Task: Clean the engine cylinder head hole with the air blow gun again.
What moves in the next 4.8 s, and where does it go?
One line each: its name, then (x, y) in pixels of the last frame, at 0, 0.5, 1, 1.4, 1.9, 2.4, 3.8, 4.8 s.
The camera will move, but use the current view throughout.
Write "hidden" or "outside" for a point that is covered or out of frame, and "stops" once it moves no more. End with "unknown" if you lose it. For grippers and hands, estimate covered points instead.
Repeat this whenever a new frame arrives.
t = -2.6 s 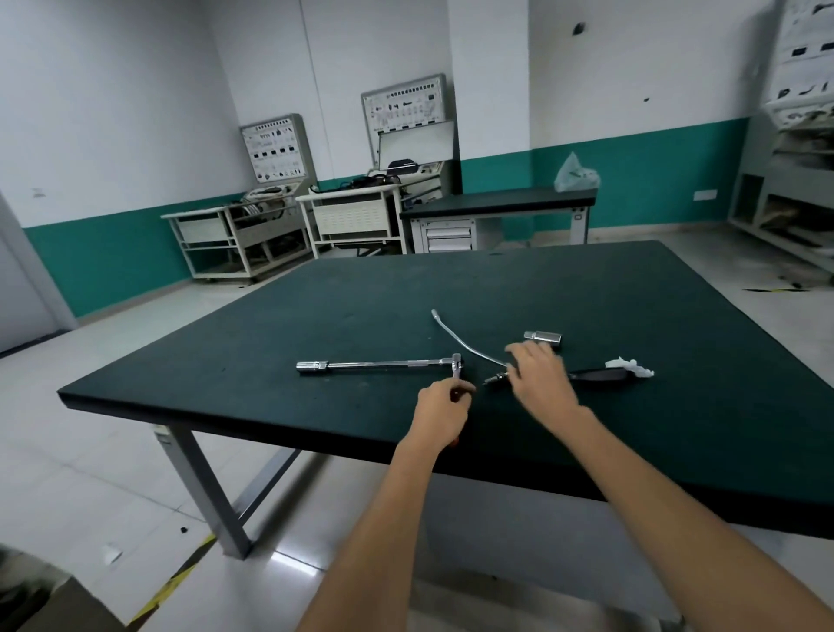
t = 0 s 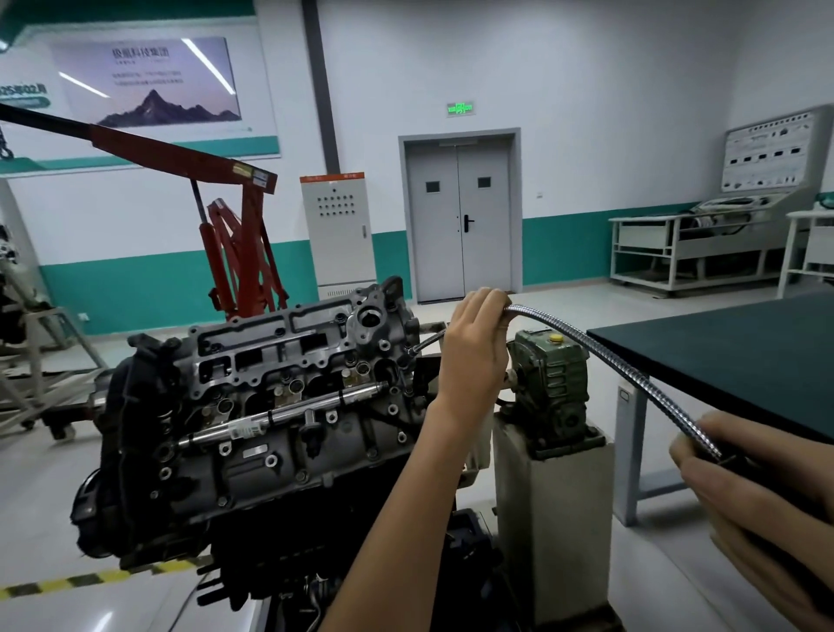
flexible metal pickup tool with black handle: hidden hidden hidden (525, 359) (513, 371) (520, 375) hidden hidden

